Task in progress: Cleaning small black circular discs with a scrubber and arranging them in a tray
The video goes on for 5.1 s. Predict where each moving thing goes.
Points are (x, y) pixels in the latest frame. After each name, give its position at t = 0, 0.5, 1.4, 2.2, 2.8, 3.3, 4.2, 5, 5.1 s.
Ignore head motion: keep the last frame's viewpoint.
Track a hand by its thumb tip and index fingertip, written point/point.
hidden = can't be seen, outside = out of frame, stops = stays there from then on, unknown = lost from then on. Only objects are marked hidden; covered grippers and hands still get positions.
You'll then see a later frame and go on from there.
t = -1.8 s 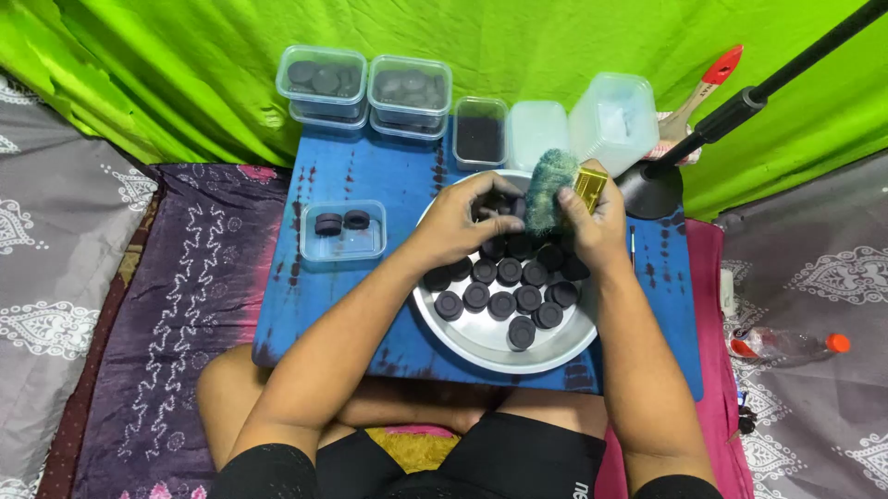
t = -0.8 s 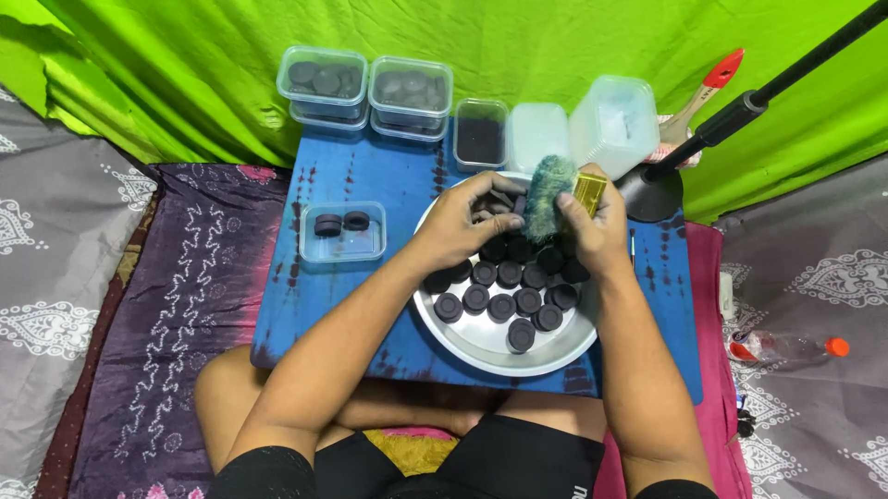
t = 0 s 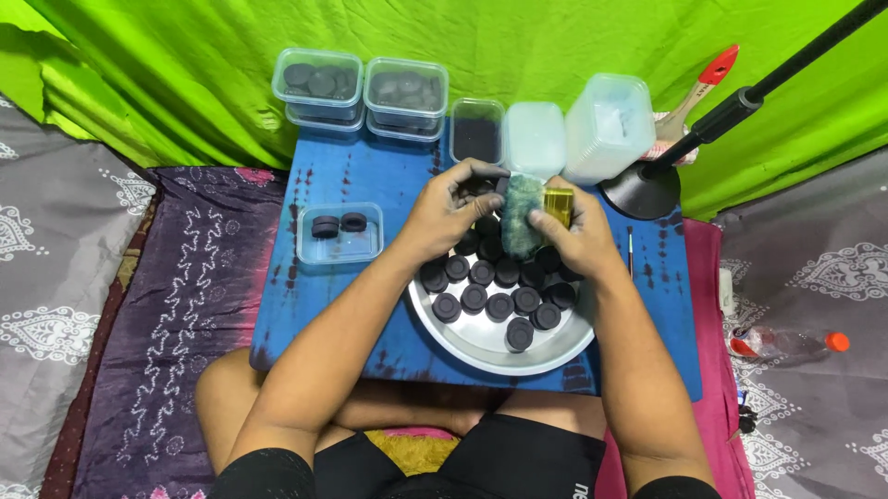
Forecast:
green scrubber with gold handle: (533, 213) (585, 171) (565, 183) (530, 419) (534, 449) (522, 442) (482, 395) (451, 367) (466, 355)
small black disc: (499, 189) (504, 193) (502, 188) (485, 431) (474, 482) (476, 450) (438, 391) (410, 348) (416, 352)
left hand: (505, 198)/(505, 169) (494, 185)/(507, 161) (492, 183)/(503, 160) (479, 443)/(495, 412) (477, 497)/(485, 459) (479, 465)/(485, 429) (442, 402)/(457, 370) (405, 349)/(427, 322) (407, 357)/(429, 333)
right hand: (530, 215)/(542, 215) (591, 172)/(594, 176) (558, 189)/(571, 180) (515, 431)/(540, 405) (515, 460)/(528, 436) (499, 456)/(516, 436) (464, 413)/(484, 393) (442, 384)/(458, 368) (457, 362)/(465, 337)

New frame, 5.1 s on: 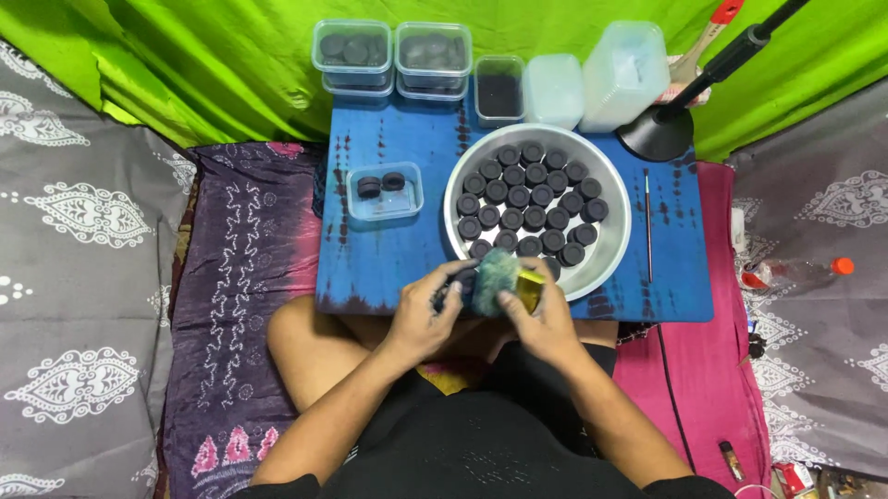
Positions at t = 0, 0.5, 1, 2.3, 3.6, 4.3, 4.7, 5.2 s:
green scrubber with gold handle: (505, 283) (491, 293) (499, 289) (500, 306) (486, 307) (483, 316) (487, 314) (483, 323)
small black disc: (465, 280) (449, 279) (452, 300) (458, 306) (448, 313) (442, 305) stops
left hand: (458, 284)/(474, 264) (449, 278)/(456, 262) (456, 305)/(457, 287) (460, 313)/(459, 288) (450, 319)/(449, 295) (451, 312)/(449, 289) stops
right hand: (498, 289)/(503, 268) (478, 303)/(489, 282) (490, 296)/(500, 285) (498, 311)/(508, 305) (480, 311)/(489, 308) (478, 324)/(488, 315) (482, 322)/(496, 313) (476, 331)/(491, 323)

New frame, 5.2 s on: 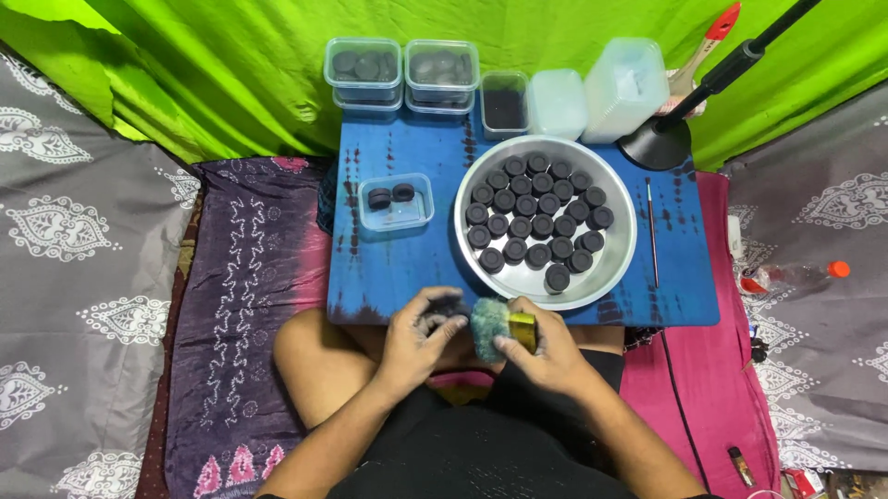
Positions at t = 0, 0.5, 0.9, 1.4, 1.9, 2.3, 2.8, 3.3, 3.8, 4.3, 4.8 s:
green scrubber with gold handle: (499, 330) (516, 320) (499, 334) (506, 329) (517, 322) (500, 335) (508, 327) (521, 324) (511, 337) (509, 328) (525, 312)
small black disc: (461, 310) (472, 325) (460, 315) (465, 319) (473, 329) (461, 315) (462, 318) (478, 327) (472, 321) (471, 314) (486, 321)
left hand: (466, 317)/(462, 294) (476, 332)/(475, 310) (466, 321)/(466, 301) (473, 328)/(472, 302) (478, 337)/(476, 316) (464, 322)/(461, 302) (472, 329)/(469, 304) (478, 331)/(481, 309) (478, 326)/(479, 302) (478, 320)/(483, 300) (492, 331)/(493, 304)
right hand: (493, 338)/(507, 329) (512, 325)/(521, 324) (494, 343)/(508, 332) (501, 337)/(515, 330) (512, 326)/(521, 325) (493, 343)/(508, 338) (503, 334)/(513, 326) (514, 328)/(522, 323) (506, 345)/(514, 338) (501, 337)/(508, 324) (522, 316)/(531, 314)

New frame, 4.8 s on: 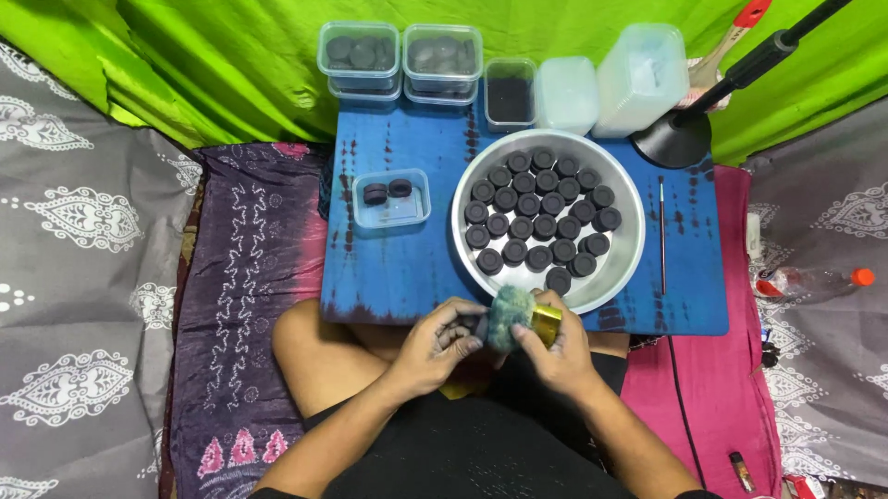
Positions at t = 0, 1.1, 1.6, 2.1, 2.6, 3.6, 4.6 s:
green scrubber with gold handle: (520, 319) (549, 329) (558, 320) (552, 324) (533, 329) (569, 324) (596, 321)
small black disc: (479, 328) (508, 314) (518, 314) (508, 331) (494, 325) (526, 323) (552, 338)
left hand: (484, 339)/(487, 309) (523, 324)/(524, 301) (524, 327)/(522, 306) (517, 346)/(517, 324) (510, 344)/(504, 310) (537, 337)/(531, 310) (560, 357)/(556, 325)
right hand: (517, 324)/(526, 321) (539, 338)/(548, 330) (554, 331)/(560, 321) (547, 337)/(555, 325) (526, 342)/(543, 335) (557, 330)/(565, 322) (588, 325)/(591, 314)

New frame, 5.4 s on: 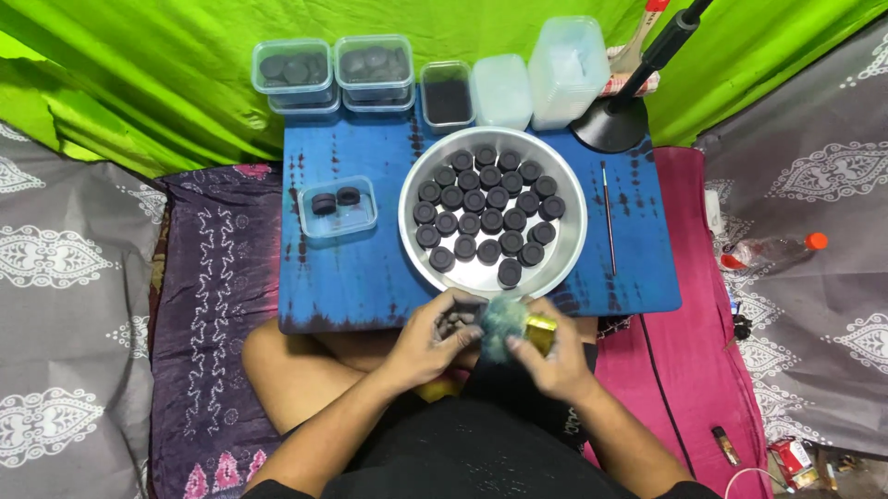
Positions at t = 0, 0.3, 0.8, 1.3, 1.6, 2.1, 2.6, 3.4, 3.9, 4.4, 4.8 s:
green scrubber with gold handle: (512, 327) (501, 329) (516, 325) (656, 220) stops
small black disc: (472, 320) (461, 321) (451, 300) (372, 273) (362, 269) (363, 273) (362, 275) (359, 271) (381, 241) (469, 130) (463, 147)
thin red-brown paintbrush: (609, 218) (609, 218) (609, 218) (609, 218) (609, 218) (609, 218) (609, 218) (601, 221) (691, 259) (589, 134) (577, 160)
left hand: (483, 327)/(481, 302) (478, 338)/(471, 309) (460, 316)/(460, 286) (379, 285)/(373, 251) (367, 281)/(362, 248) (365, 286)/(367, 255) (365, 288)/(367, 258) (368, 287)/(361, 253) (374, 252)/(387, 227) (450, 131)/(481, 112) (449, 144)/(475, 128)
right hand: (501, 337)/(514, 329) (498, 342)/(510, 333) (522, 340)/(526, 317) (626, 264)/(653, 218) (628, 259)/(653, 220) (632, 260)/(651, 224) (635, 259)/(650, 223) (610, 264)/(611, 241) (634, 250)/(643, 243) (502, 128)/(509, 121) (497, 146)/(503, 146)

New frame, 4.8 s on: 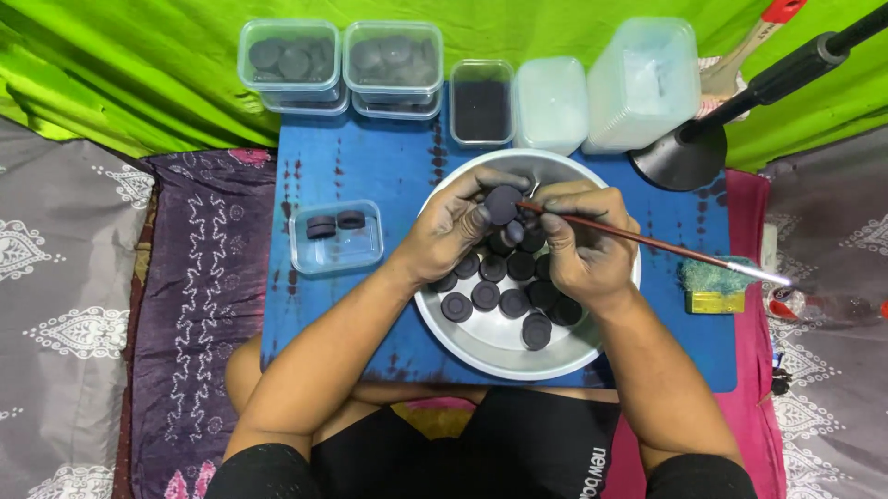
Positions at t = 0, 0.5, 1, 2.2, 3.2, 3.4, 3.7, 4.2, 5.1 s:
small black disc: (502, 204) (503, 209) (501, 206) (501, 208) (500, 211) (500, 210) (499, 209) (496, 206) (472, 201)
thin red-brown paintbrush: (659, 245) (660, 226) (647, 204) (644, 195) (624, 184) (641, 202) (636, 194) (691, 205) (659, 286)
left hand: (486, 203)/(520, 175) (489, 215)/(518, 182) (491, 214)/(514, 179) (490, 215)/(514, 181) (477, 210)/(521, 189) (481, 210)/(521, 190) (480, 206)/(518, 191) (475, 194)/(516, 179) (448, 208)/(491, 177)
right hand: (549, 210)/(556, 207) (555, 209)/(559, 207) (554, 204)/(556, 198) (552, 200)/(555, 194) (564, 200)/(558, 196) (549, 204)/(552, 202) (554, 202)/(552, 201) (577, 193)/(579, 191) (678, 333)/(727, 296)

